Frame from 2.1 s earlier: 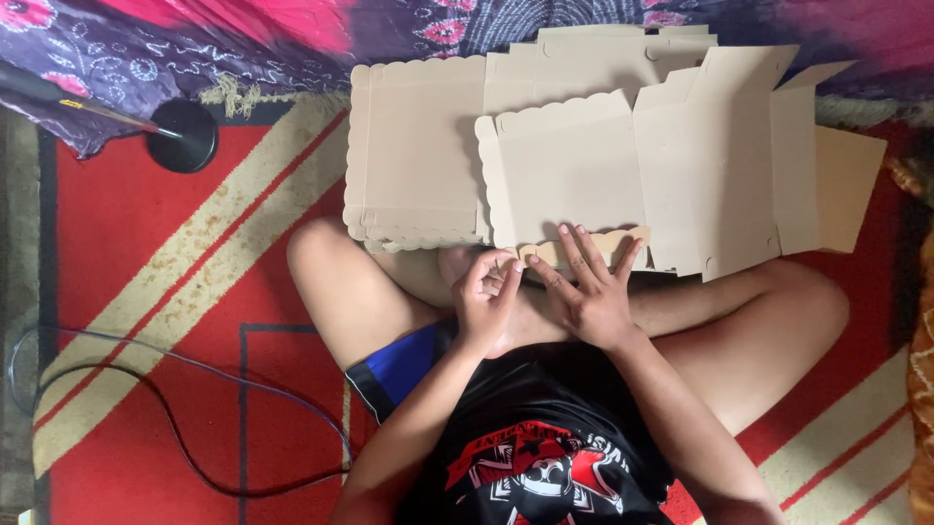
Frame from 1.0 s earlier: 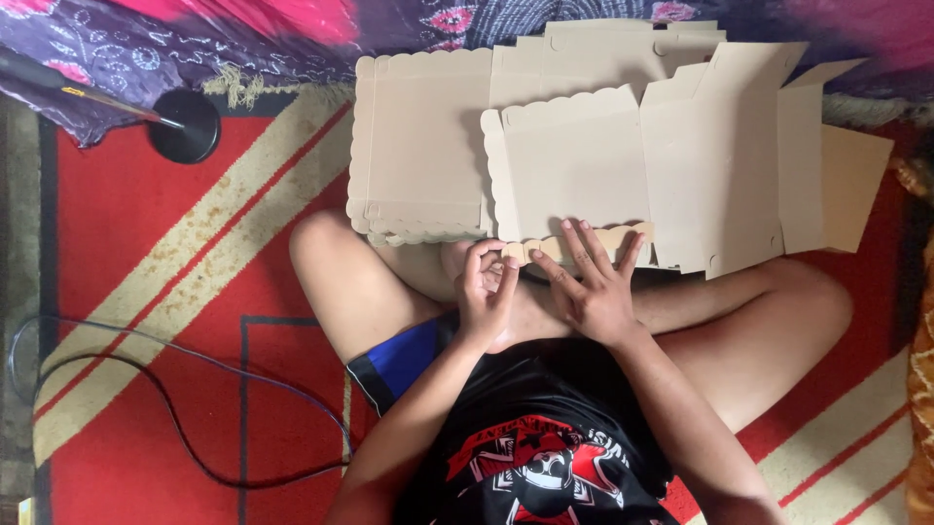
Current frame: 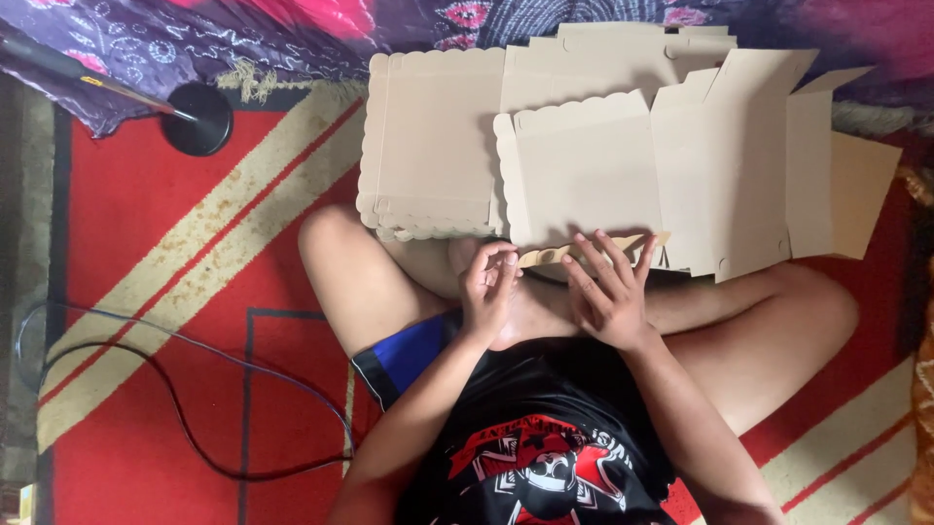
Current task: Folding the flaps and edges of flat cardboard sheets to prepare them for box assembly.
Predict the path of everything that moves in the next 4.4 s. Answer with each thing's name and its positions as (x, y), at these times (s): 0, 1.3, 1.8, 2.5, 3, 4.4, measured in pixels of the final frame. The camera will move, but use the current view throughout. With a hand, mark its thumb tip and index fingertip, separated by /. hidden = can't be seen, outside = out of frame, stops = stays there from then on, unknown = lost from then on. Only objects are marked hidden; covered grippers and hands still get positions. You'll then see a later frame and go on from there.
left hand: (511, 255)/(514, 248) (511, 257)/(500, 233) (521, 261)/(500, 231) (520, 260)/(505, 240) (520, 259)/(505, 240) (529, 261)/(508, 237)

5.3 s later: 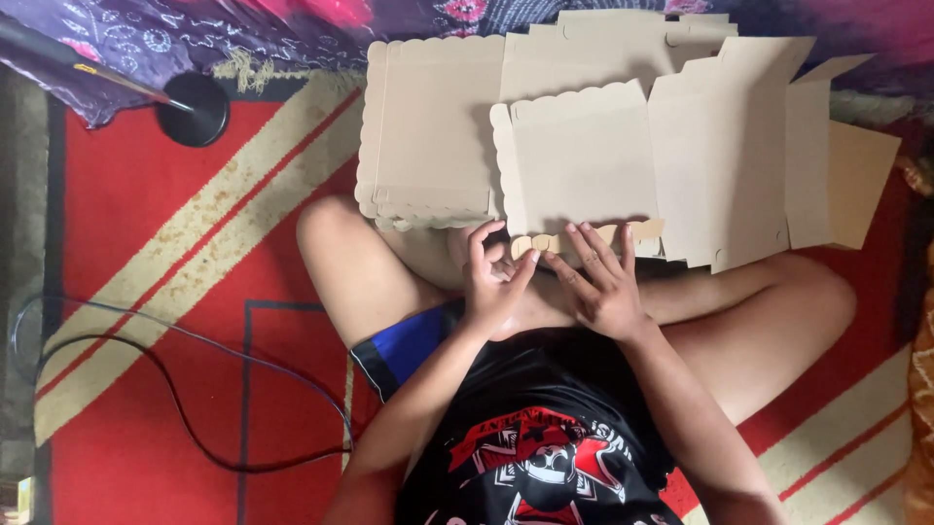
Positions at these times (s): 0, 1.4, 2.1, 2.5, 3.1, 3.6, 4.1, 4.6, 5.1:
left hand: (536, 254)/(506, 219) (522, 258)/(493, 250) (539, 259)/(519, 267) (534, 254)/(528, 265) (533, 253)/(533, 263) (541, 260)/(532, 272) (536, 263)/(533, 277) (538, 261)/(534, 276) (546, 258)/(534, 266)
right hand: (566, 273)/(543, 255) (553, 282)/(539, 257) (555, 284)/(543, 258) (552, 286)/(540, 256) (551, 286)/(538, 253) (554, 285)/(538, 256) (559, 285)/(542, 254) (569, 272)/(567, 236) (568, 274)/(565, 251)

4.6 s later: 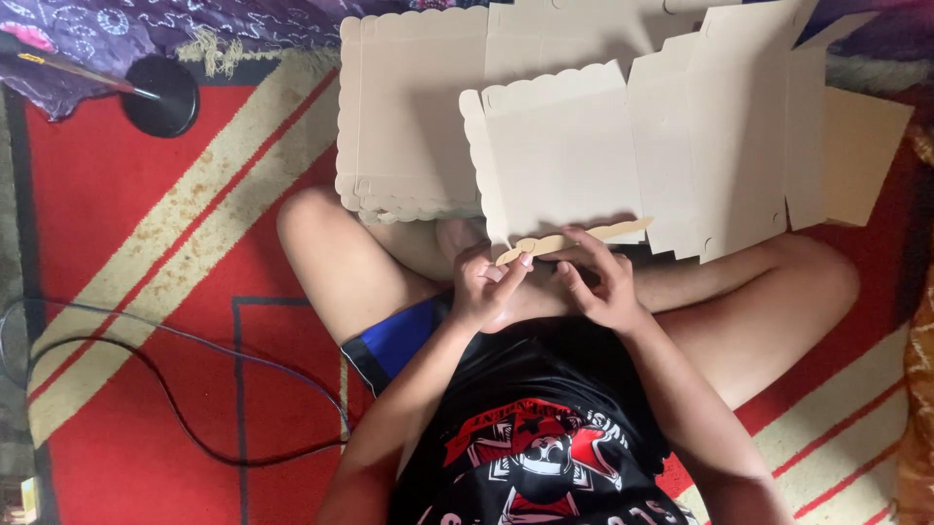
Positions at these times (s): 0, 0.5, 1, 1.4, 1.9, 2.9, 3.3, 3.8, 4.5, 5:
scalloped cardboard box blank: (641, 146) (642, 147) (641, 146) (640, 147) (639, 145) (639, 159) (684, 144) (669, 147) (697, 154) (692, 172)
left hand: (531, 254)/(526, 269) (539, 250)/(526, 259) (538, 248)/(525, 260) (532, 251)/(522, 260) (533, 254)/(521, 255) (552, 269)/(548, 288) (585, 260)/(580, 280) (582, 265)/(583, 283) (610, 276)/(602, 287) (614, 296)/(612, 328)
right hand: (563, 264)/(561, 227) (562, 265)/(559, 242) (561, 263)/(556, 239) (562, 265)/(558, 237) (561, 269)/(558, 233) (559, 261)/(548, 290) (594, 248)/(584, 273) (629, 233)/(616, 263) (619, 261)/(609, 277) (672, 255)/(657, 281)

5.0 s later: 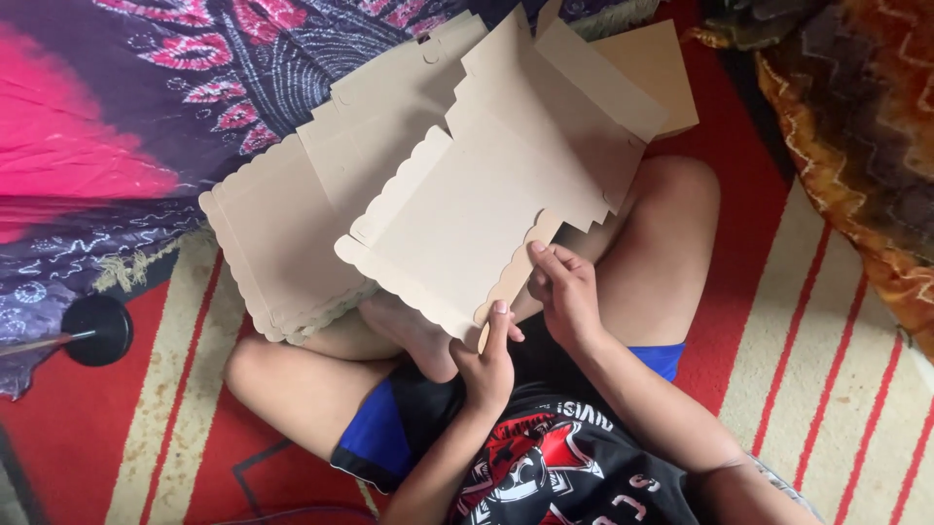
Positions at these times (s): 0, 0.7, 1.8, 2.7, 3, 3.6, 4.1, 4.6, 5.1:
left hand: (503, 302)/(518, 328) (502, 308)/(515, 333) (492, 314)/(502, 352) (494, 311)/(506, 346) (490, 310)/(502, 348) (495, 312)/(505, 340) stops
right hand: (537, 242)/(538, 268) (510, 282)/(519, 301) (529, 254)/(556, 278) (541, 238)/(569, 266) (539, 237)/(567, 268) (527, 255)/(536, 273) (517, 259)/(530, 276) (518, 258)/(530, 279) (482, 292)/(498, 304)

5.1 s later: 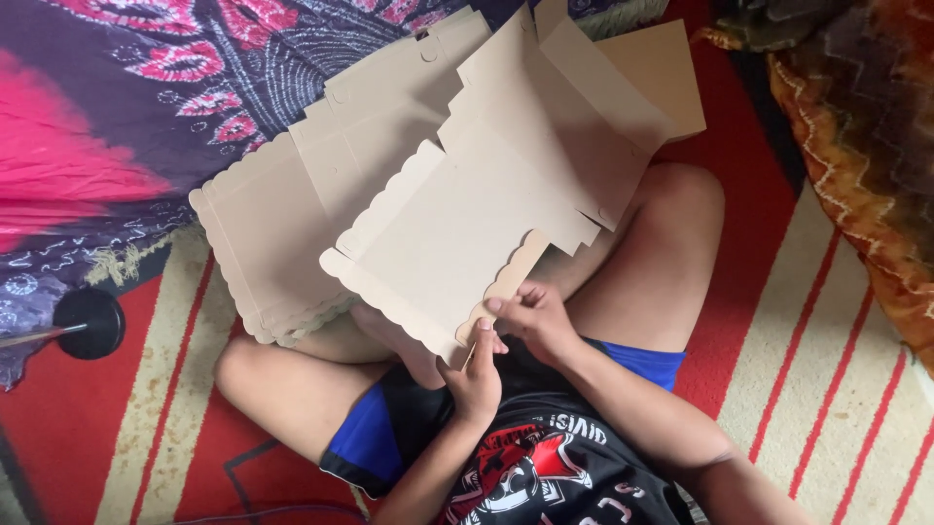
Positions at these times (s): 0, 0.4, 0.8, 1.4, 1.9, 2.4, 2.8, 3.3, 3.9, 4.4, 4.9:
right hand: (474, 300)/(490, 312) (515, 263)/(525, 282) (503, 275)/(515, 289) (532, 238)/(546, 265) (504, 268)/(510, 282) (476, 308)/(478, 314) (537, 237)/(545, 279) (495, 280)/(496, 293) (463, 313)/(471, 318) (512, 260)/(520, 276) (523, 254)/(534, 274)

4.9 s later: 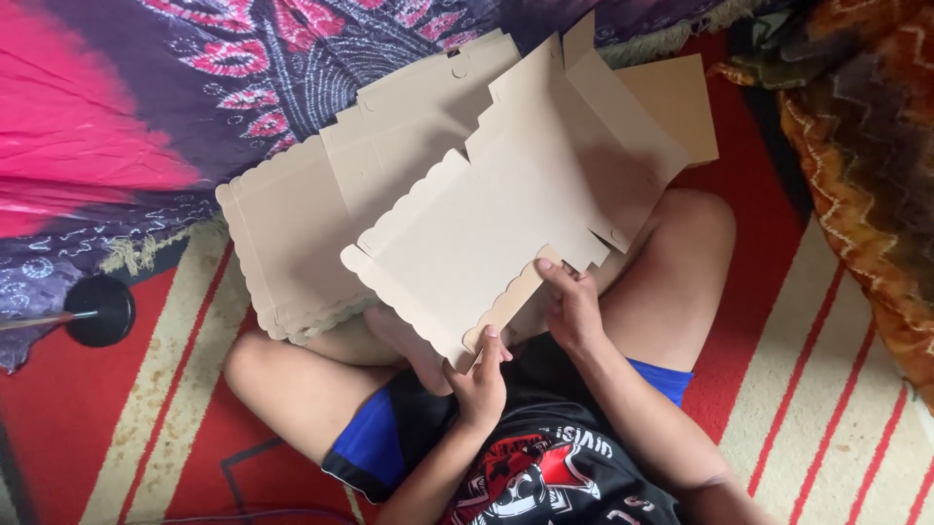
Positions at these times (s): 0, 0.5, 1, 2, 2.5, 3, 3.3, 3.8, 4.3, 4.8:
scalloped cardboard box blank: (515, 198) (516, 203) (513, 200) (489, 228) (513, 207) (516, 205) (514, 205) (517, 209) (508, 213) (483, 222)
left hand: (492, 328)/(502, 357) (491, 325)/(503, 355) (490, 328)/(501, 356) (493, 321)/(499, 336) (468, 316)/(478, 329) (477, 317)/(488, 339) (474, 318)/(489, 342) (480, 320)/(488, 330) (473, 323)/(486, 344) (444, 317)/(462, 342)
right hand: (539, 263)/(548, 283) (489, 322)/(503, 335) (550, 254)/(560, 275) (509, 286)/(529, 304) (528, 273)/(546, 286) (489, 307)/(505, 316) (532, 269)/(551, 283) (513, 287)/(543, 322) (497, 302)/(535, 325) (493, 296)/(526, 324)

